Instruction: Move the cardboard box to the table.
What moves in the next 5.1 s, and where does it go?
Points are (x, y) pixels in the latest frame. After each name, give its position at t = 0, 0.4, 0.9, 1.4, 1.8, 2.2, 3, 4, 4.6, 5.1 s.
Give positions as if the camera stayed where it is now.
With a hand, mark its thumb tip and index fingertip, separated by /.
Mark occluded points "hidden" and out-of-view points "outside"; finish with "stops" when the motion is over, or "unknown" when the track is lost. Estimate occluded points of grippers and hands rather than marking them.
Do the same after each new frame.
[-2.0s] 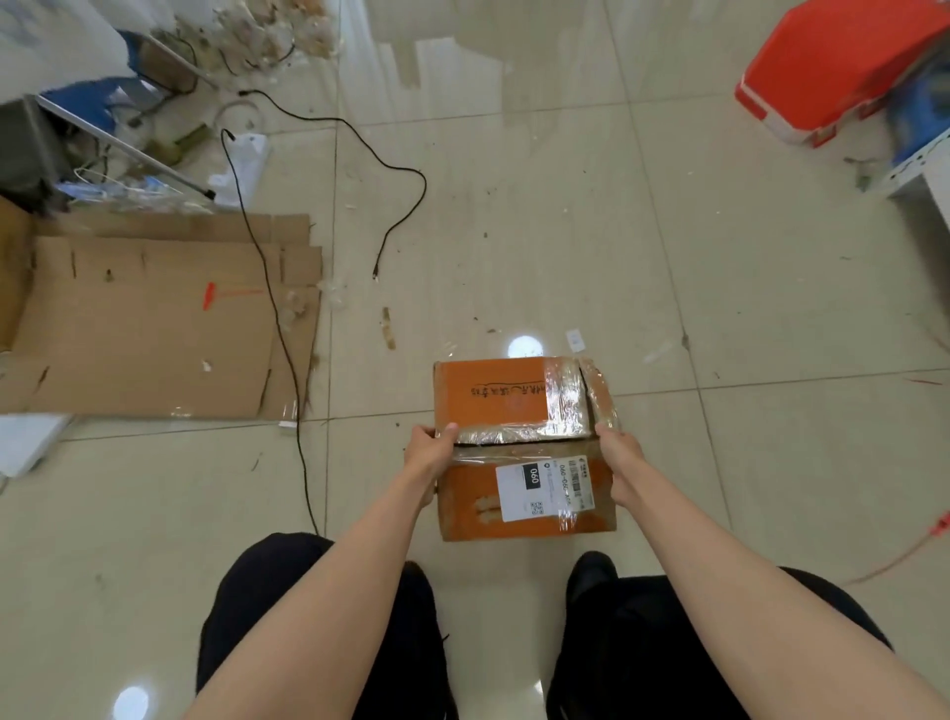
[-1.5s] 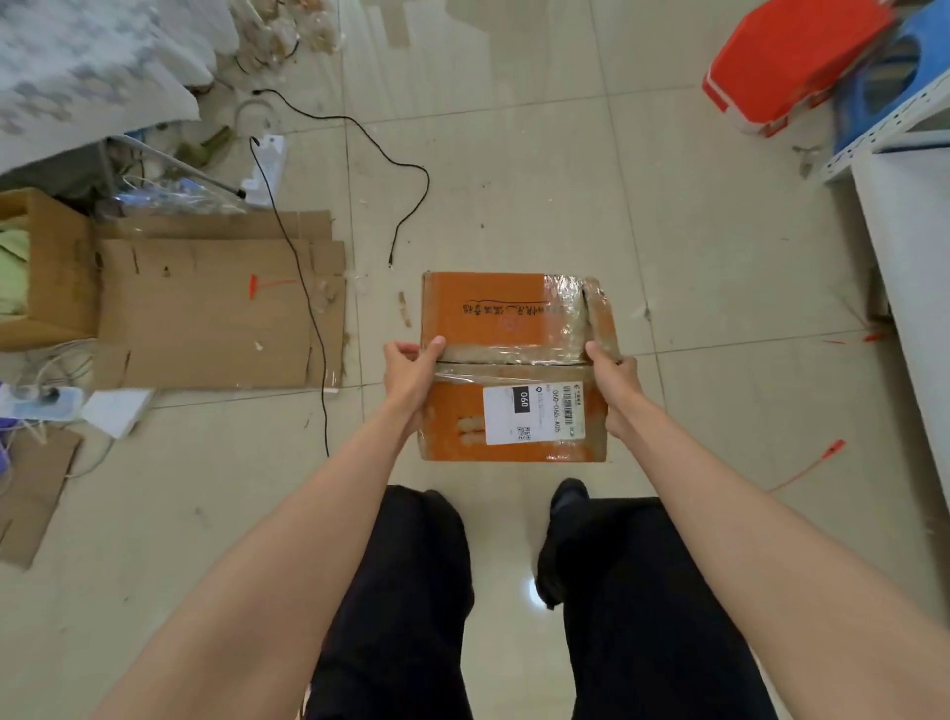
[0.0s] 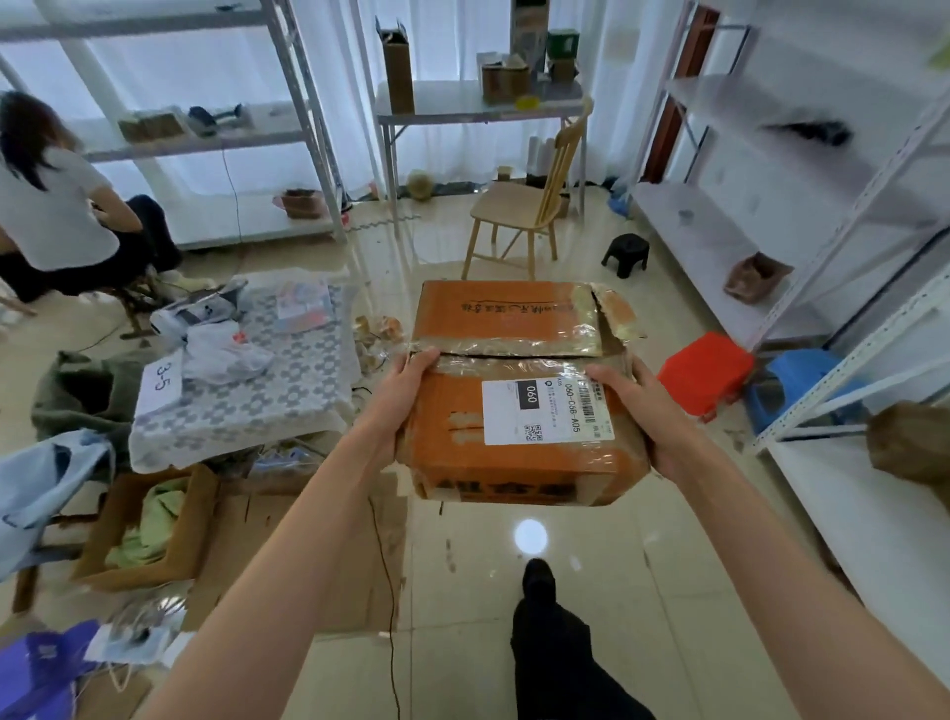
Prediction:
orange cardboard box: (520, 383) (562, 253) (544, 184) (526, 124) (525, 83) (511, 53) (438, 42) (439, 41) (447, 64) (452, 78)
left hand: (440, 345)/(436, 354) (491, 224)/(478, 238) (486, 164)/(480, 178) (482, 106)/(479, 123) (486, 64)/(484, 81) (477, 39)/(476, 52) (409, 30)/(409, 43) (416, 26)/(416, 39) (424, 54)/(424, 63) (432, 64)/(428, 75)
right hand: (584, 369)/(595, 356) (612, 239)/(616, 240) (582, 170)/(585, 174) (557, 110)/(563, 116) (551, 69)/(556, 74) (533, 42)/(538, 50) (457, 31)/(463, 38) (455, 31)/(461, 39) (461, 54)/(465, 61) (465, 67)/(472, 76)

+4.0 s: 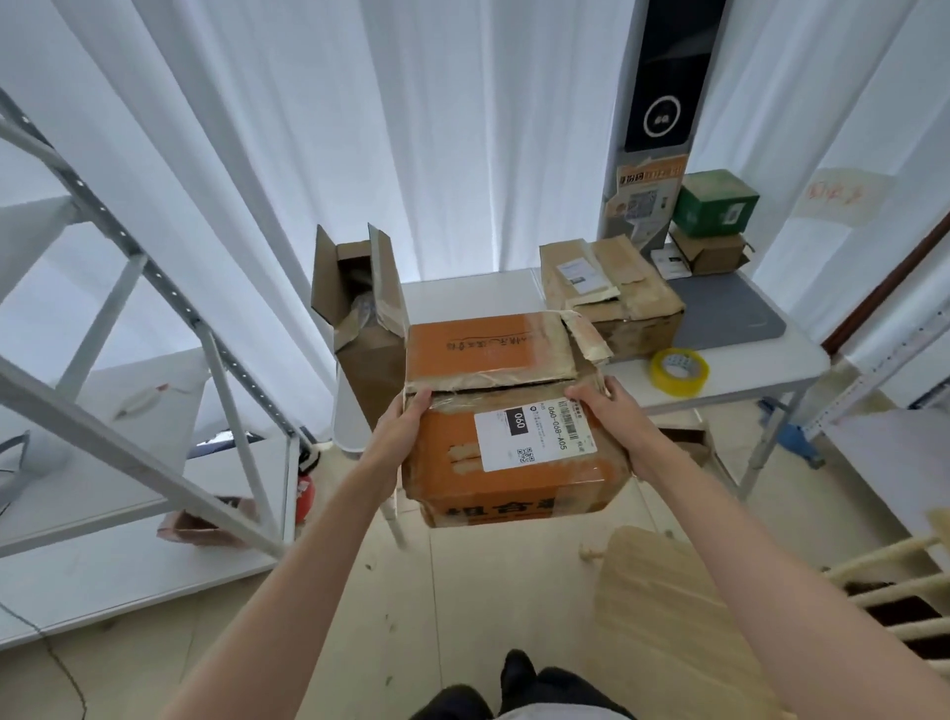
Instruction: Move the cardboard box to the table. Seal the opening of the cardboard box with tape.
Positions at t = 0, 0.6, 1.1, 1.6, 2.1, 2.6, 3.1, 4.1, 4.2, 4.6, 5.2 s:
orange cardboard box: (508, 410) (506, 361) (507, 347) (497, 340) stops
yellow tape roll: (678, 371) (678, 371) (678, 371) (678, 371) (678, 368) (682, 380) (650, 384) (549, 327) (550, 332) (548, 329) (540, 329)
left hand: (429, 380)/(429, 387) (446, 348)/(446, 357) (459, 331)/(451, 344) (459, 330)/(444, 342) (459, 331)/(443, 342) (464, 315)/(437, 312) (528, 293)/(520, 278) (532, 295)/(528, 298) (532, 297)/(529, 297) (529, 282)/(529, 282) (534, 258)/(529, 259)
right hand: (565, 387)/(576, 385) (546, 349)/(554, 355) (543, 340)/(557, 344) (545, 347)/(550, 334) (658, 355)/(665, 358) (676, 378)/(675, 374) (652, 352)/(652, 353) (551, 305)/(552, 303) (550, 303)/(551, 304) (542, 303)/(543, 301) (536, 302)/(531, 310)

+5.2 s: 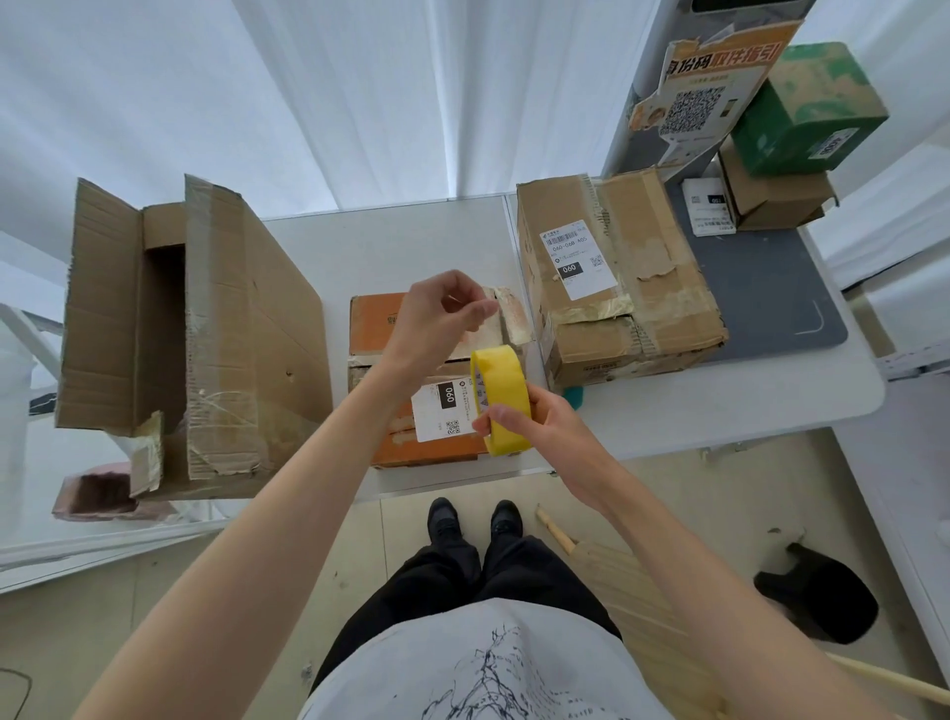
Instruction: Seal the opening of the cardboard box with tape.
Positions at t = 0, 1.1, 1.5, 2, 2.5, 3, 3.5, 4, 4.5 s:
yellow tape roll: (500, 399) (486, 376) (493, 372) (494, 363) (500, 366) (496, 372) (489, 375) (486, 376) (502, 365)
small teal box cutter: (573, 396) (573, 397) (573, 397) (569, 435) (577, 429) (567, 380) (542, 346) (508, 353) (546, 340)
left hand: (496, 307)/(485, 309) (480, 265)/(467, 267) (494, 274)/(479, 271) (490, 274)/(477, 270) (494, 272)/(479, 268) (491, 273)/(476, 268) (484, 271)/(475, 264) (493, 269)/(482, 263) (486, 292)/(485, 284)
right hand: (491, 403)/(484, 399) (535, 356)/(509, 386) (573, 417)/(570, 391) (584, 423)/(591, 412) (563, 437)/(584, 425) (568, 379)/(575, 366) (540, 349)/(535, 332) (503, 356)/(507, 347) (541, 347)/(545, 338)

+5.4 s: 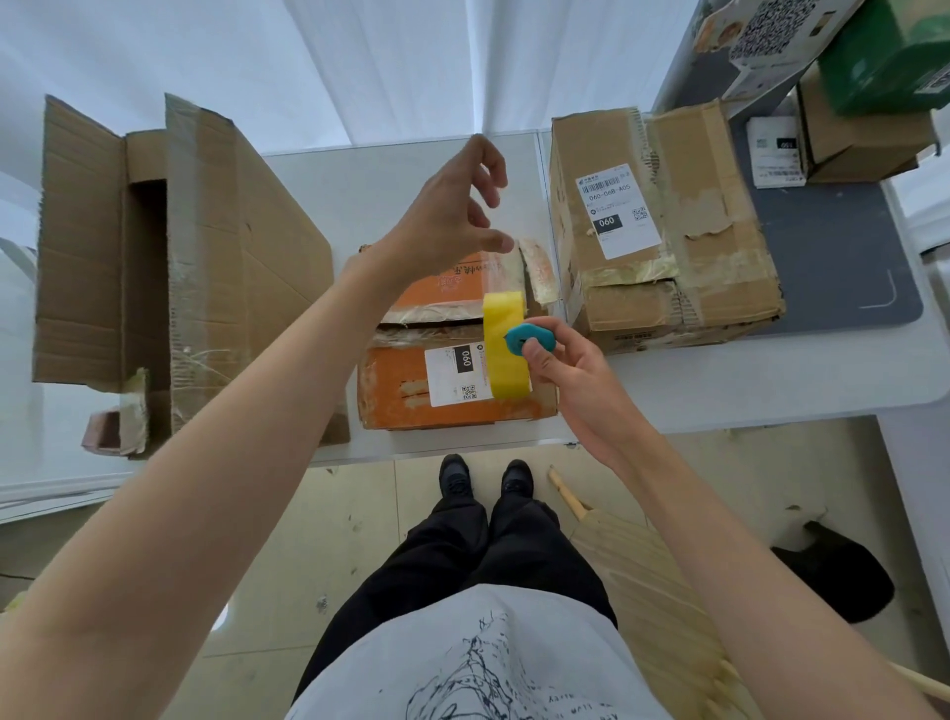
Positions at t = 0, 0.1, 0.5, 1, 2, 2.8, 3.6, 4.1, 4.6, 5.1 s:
yellow tape roll: (506, 346) (510, 346) (508, 342) (508, 341) (514, 344) (511, 344) (514, 343) (512, 344) (503, 341) (544, 367)
small teal box cutter: (530, 340) (535, 340) (530, 332) (532, 333) (559, 310) (521, 302) (530, 307) (559, 306) (509, 356) (568, 370)
strip of clear tape: hidden hidden hidden hidden hidden hidden hidden hidden (509, 241) (484, 232)
left hand: (517, 247)/(499, 184) (509, 249)/(491, 189) (505, 234)/(489, 188) (496, 185)/(489, 183) (521, 204)/(513, 203) (516, 203)/(507, 198) (521, 201)/(511, 195) (523, 203)/(512, 196) (502, 252)/(476, 189) (499, 202)/(465, 153)
right hand: (524, 344)/(516, 330) (531, 342)/(522, 328) (524, 332)/(517, 322) (527, 334)/(519, 323) (552, 318)/(554, 302) (508, 302)/(526, 294) (526, 313)/(531, 306) (544, 310)/(557, 302) (502, 362)/(499, 346) (563, 373)/(555, 364)

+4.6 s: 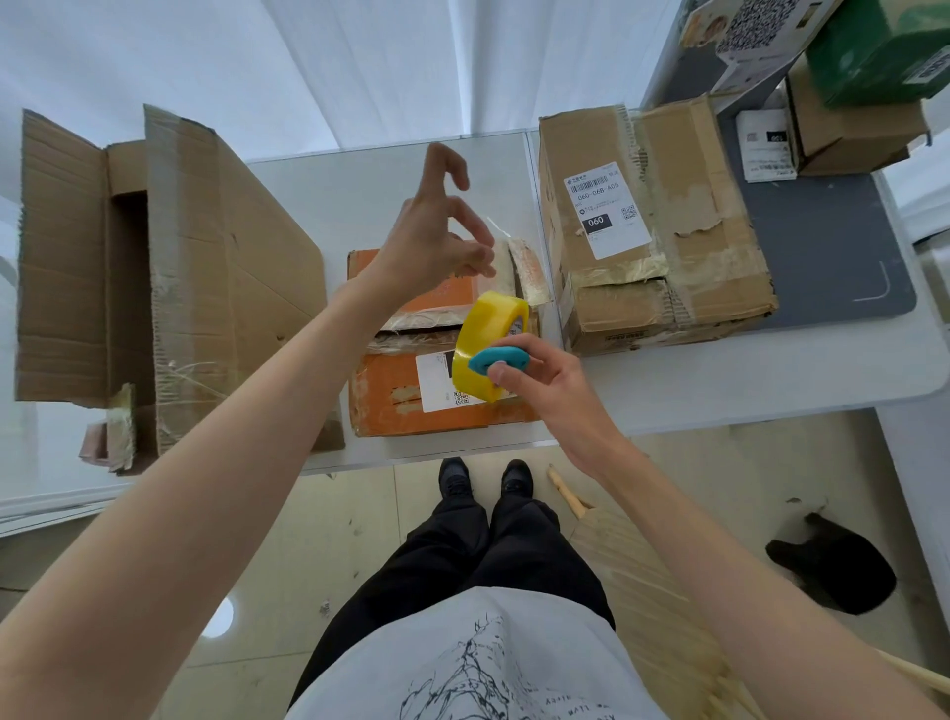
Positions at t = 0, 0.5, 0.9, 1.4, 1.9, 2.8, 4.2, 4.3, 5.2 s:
yellow tape roll: (491, 346) (534, 371) (629, 399) (642, 393) (641, 383) stops
small teal box cutter: (499, 361) (560, 373) (633, 393) (605, 407) (570, 396) hidden (554, 363) stops
strip of clear tape: (494, 245) (469, 237) (496, 266) (494, 270) (483, 266) (499, 265) (509, 265) (509, 266) (514, 274)
left hand: (489, 256)/(460, 194) (484, 206)/(447, 158) (513, 222)/(480, 183) (505, 222)/(486, 214) (488, 213)/(473, 214) (482, 208)/(467, 211) (501, 224)/(492, 227) (502, 228)/(492, 230) (503, 235)/(494, 236)
right hand: (491, 368)/(488, 351) (552, 377)/(544, 368) (620, 395)/(617, 388) (602, 409)/(601, 396) (580, 398)/(574, 377) (513, 300)/(516, 297) (516, 294)/(522, 293) (515, 299)/(521, 295) (526, 307)/(528, 306)

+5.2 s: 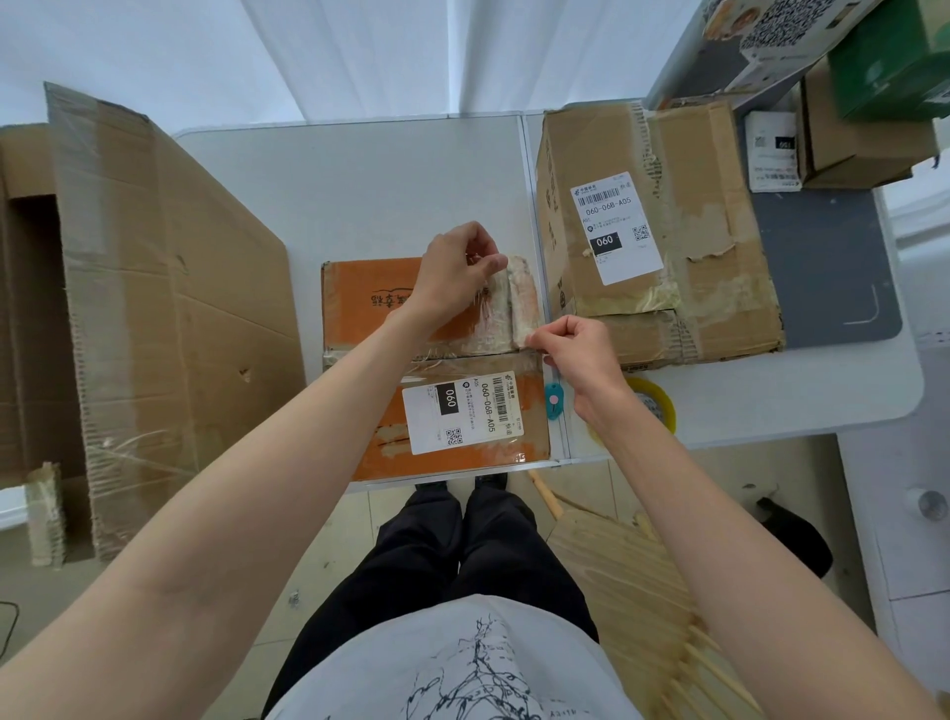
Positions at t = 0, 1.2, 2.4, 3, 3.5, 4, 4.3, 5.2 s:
left hand: (504, 256)/(494, 257) (501, 252)/(492, 253) (504, 263)/(497, 232) (528, 256)/(514, 256) (526, 271)/(530, 256) (520, 353)/(529, 257) (518, 346)/(528, 259) (516, 337)/(502, 246)
right hand: (527, 339)/(530, 339) (522, 332)/(530, 331) (522, 336)/(528, 315) (506, 313)/(516, 315) (513, 299)/(515, 313) (522, 323)/(514, 322) (507, 318)/(509, 323) (507, 291)/(505, 304)

